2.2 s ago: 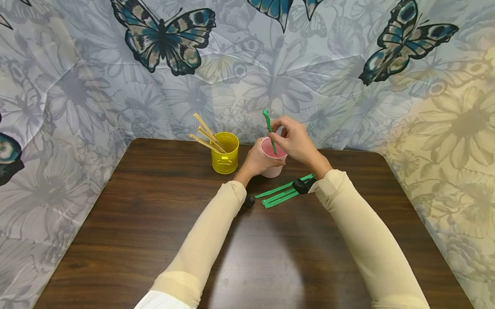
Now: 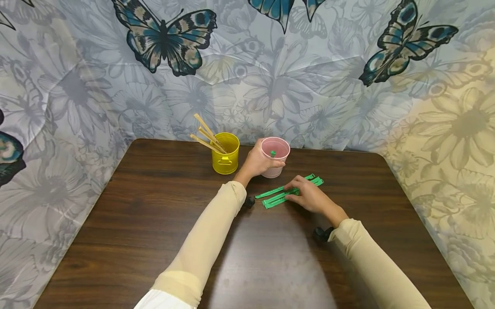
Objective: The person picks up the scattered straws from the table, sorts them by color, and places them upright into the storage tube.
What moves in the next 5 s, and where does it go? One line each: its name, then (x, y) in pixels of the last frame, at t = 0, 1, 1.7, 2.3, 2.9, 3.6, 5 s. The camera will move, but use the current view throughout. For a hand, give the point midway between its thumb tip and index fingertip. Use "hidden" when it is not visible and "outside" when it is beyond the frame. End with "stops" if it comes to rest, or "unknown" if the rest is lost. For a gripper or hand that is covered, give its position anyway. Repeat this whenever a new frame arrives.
green wrapped straw: (292, 191) (296, 193) (295, 187) (302, 169) (291, 131) (270, 139) (261, 143)
right hand: (292, 194) (295, 198) (294, 190) (304, 170) (296, 131) (275, 138) (292, 167)

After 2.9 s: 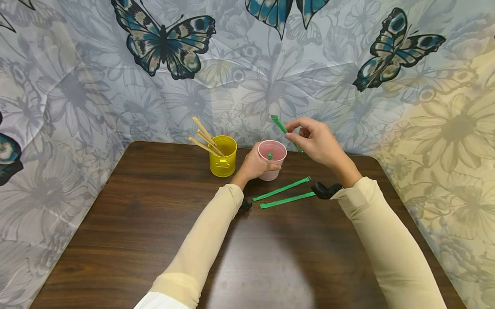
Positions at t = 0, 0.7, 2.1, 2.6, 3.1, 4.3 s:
green wrapped straw: (288, 134) (267, 141) (258, 146) stops
right hand: (292, 134) (272, 140) (288, 170) (288, 190) (288, 199) (288, 202)

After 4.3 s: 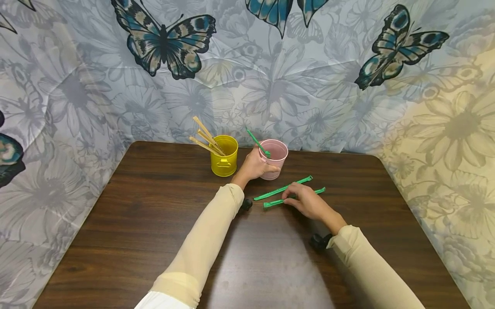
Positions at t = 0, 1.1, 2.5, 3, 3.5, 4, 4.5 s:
green wrapped straw: (295, 198) (302, 150) (272, 145) (260, 151) stops
right hand: (290, 202) (306, 146) (277, 141) (278, 144) (285, 155) (283, 180) (278, 193)

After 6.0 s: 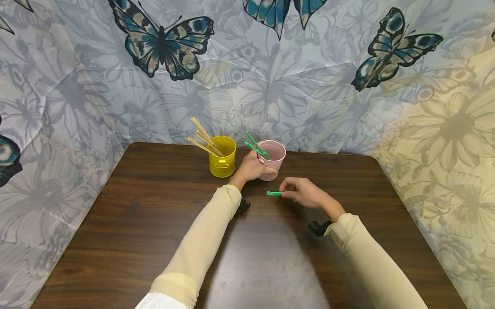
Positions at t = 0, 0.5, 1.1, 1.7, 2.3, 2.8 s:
green wrapped straw: (297, 195) (303, 175) (289, 141) (274, 137) (273, 145) (269, 143)
right hand: (288, 195) (298, 168) (292, 131) (280, 126) (280, 140) (282, 144)

